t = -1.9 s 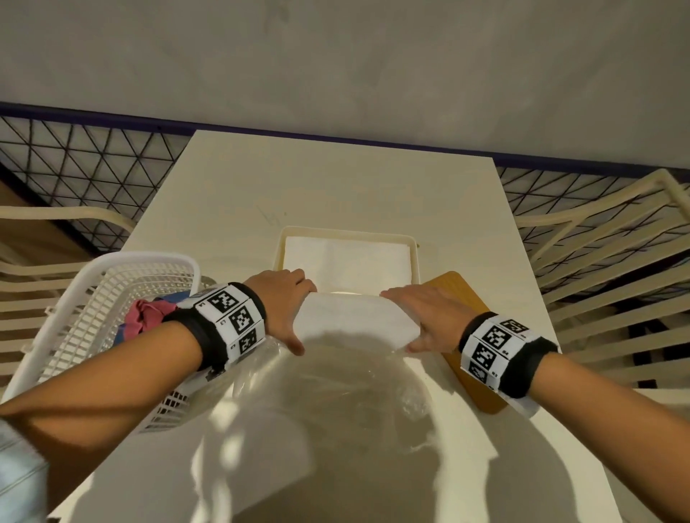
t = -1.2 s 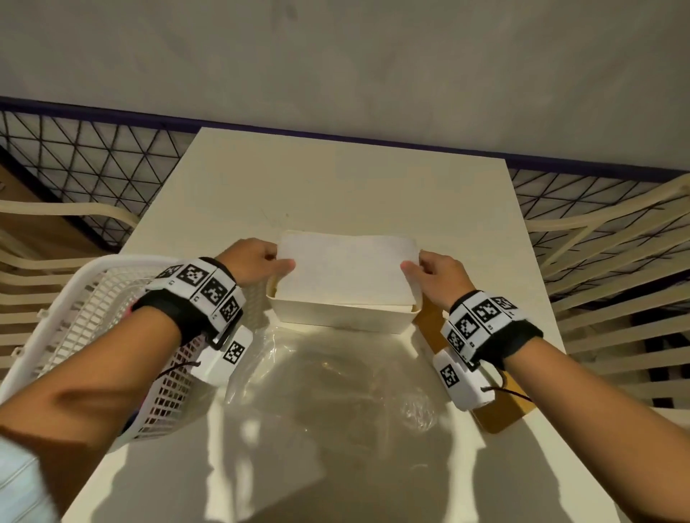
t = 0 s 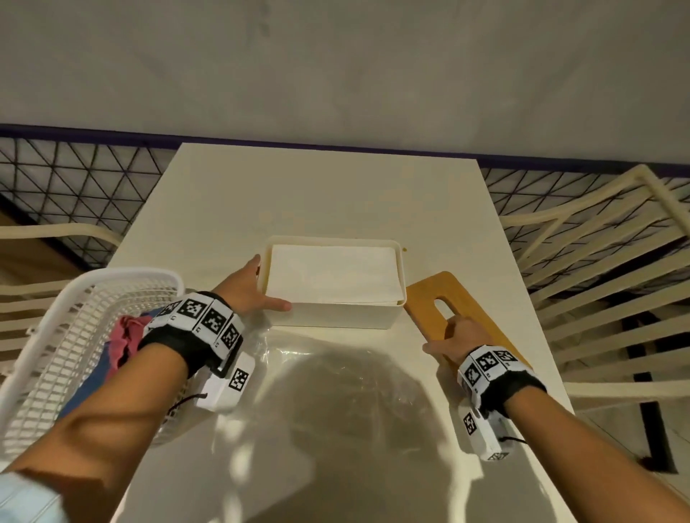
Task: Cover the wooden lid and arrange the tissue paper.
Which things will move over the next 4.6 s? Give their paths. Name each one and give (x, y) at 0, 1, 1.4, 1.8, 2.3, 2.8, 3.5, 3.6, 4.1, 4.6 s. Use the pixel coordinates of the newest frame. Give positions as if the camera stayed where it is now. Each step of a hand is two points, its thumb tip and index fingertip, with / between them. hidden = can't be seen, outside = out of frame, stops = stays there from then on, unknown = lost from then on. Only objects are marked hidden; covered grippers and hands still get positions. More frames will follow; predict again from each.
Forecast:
white tissue paper: (334, 274) (334, 274) (334, 274) (334, 274) (334, 274) (362, 270) stops
slotted wooden lid: (464, 321) (312, 254) (319, 250) (338, 238) (355, 248) (360, 254) (377, 246) (377, 246) (377, 251) (384, 249)
white tissue box: (334, 291) (334, 291) (334, 291) hidden hidden hidden hidden hidden hidden (403, 297)
left hand: (292, 308)/(265, 259) (291, 314)/(285, 264) (322, 276)/(284, 230) (331, 298)/(288, 239) (334, 269)/(305, 251) (338, 272)/(332, 290) (328, 271)/(332, 286) (326, 269)/(332, 288) (340, 277)/(341, 291) (337, 277)/(342, 288)
right hand: (424, 348)/(444, 336) (331, 304)/(324, 276) (384, 248)/(390, 224) (387, 252)/(387, 233) (398, 248)/(400, 251) (394, 253)/(389, 260) stops

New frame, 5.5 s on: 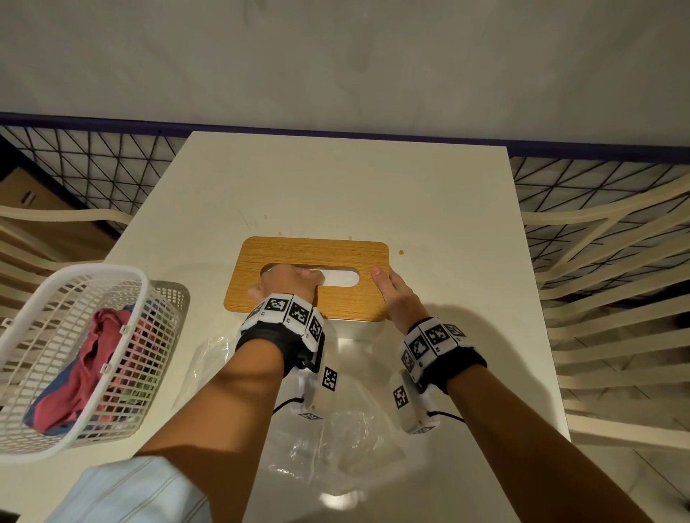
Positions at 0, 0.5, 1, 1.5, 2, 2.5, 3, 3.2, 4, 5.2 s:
white tissue paper: (335, 277) (336, 278) (339, 279) (328, 278) (334, 278) (336, 278) (327, 277) (329, 278) (311, 278) (305, 273)
white tissue box: (347, 328) (355, 328) (355, 328) (344, 329) (348, 329) (344, 329) (331, 329) (324, 325) stops
left hand: (317, 275)/(317, 291) (318, 273)/(315, 290) (319, 273)/(315, 301) (309, 286)/(296, 297) (322, 282)/(309, 295) (325, 280)/(309, 297) (314, 280)/(304, 290) (317, 280)/(310, 291) (303, 261)/(313, 256) (251, 257)/(263, 256)
right hand: (367, 260)/(373, 259) (367, 264)/(369, 261) (370, 262)/(368, 260) (368, 262)/(368, 263) (370, 262)/(370, 261) (369, 261)/(371, 259) (370, 264)/(370, 261) (370, 270)/(389, 252) (313, 288)/(317, 296) (335, 277)/(333, 274)

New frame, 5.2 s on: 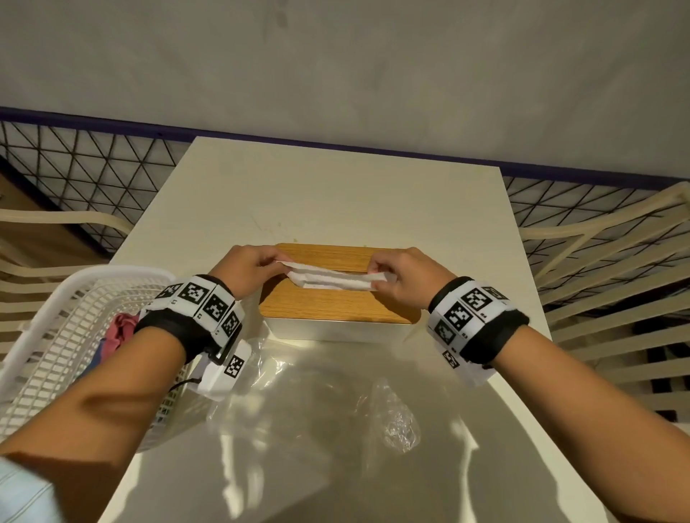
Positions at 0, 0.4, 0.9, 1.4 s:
white tissue paper: (334, 277) (333, 279) (340, 268) (329, 253)
slotted wooden lid: (339, 285) (339, 285) (339, 285) (331, 270)
white tissue box: (339, 330) (339, 330) (339, 330) (330, 311)
left hand: (286, 260)/(295, 260) (282, 258)/(282, 267) (284, 257)/(275, 254) (275, 303)/(267, 265)
right hand: (372, 281)/(369, 278) (381, 290)/(377, 285) (409, 250)/(409, 249) (393, 281)/(395, 280)

